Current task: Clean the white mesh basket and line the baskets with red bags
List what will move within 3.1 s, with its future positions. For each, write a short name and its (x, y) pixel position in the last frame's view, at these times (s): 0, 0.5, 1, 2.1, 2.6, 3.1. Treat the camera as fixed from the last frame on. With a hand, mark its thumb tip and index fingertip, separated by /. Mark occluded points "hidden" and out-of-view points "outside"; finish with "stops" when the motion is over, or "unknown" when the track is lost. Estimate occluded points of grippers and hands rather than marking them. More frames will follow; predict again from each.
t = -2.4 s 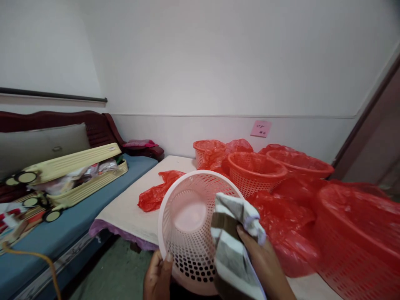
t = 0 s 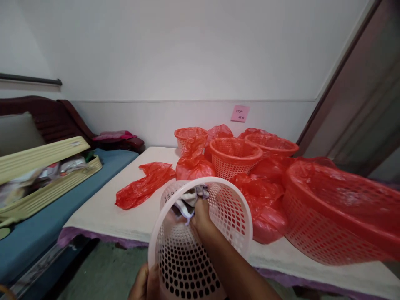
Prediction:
white mesh basket: hidden hidden (199, 235) (206, 242) hidden hidden
striped cleaning cloth: (189, 202) (183, 225) (185, 231) (197, 210) (191, 213) (186, 215)
right hand: (190, 194)/(184, 191) (177, 228)/(175, 227) (187, 242)/(186, 240) (195, 196)/(194, 196) unknown

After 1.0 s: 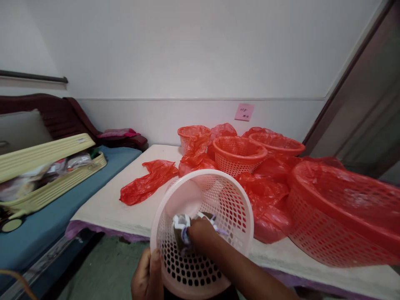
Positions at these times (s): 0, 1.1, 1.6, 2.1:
white mesh basket: (202, 232) (209, 239) hidden hidden
striped cleaning cloth: (188, 228) (199, 208) (194, 210) (189, 212)
right hand: (190, 239)/(188, 237) (198, 194)/(197, 194) unknown

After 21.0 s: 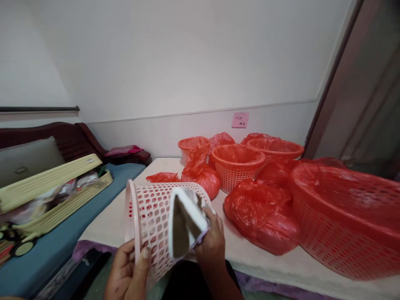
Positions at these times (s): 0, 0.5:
striped cleaning cloth: (187, 221) (167, 249)
right hand: (198, 228)/(195, 212) (176, 255)/(175, 241)

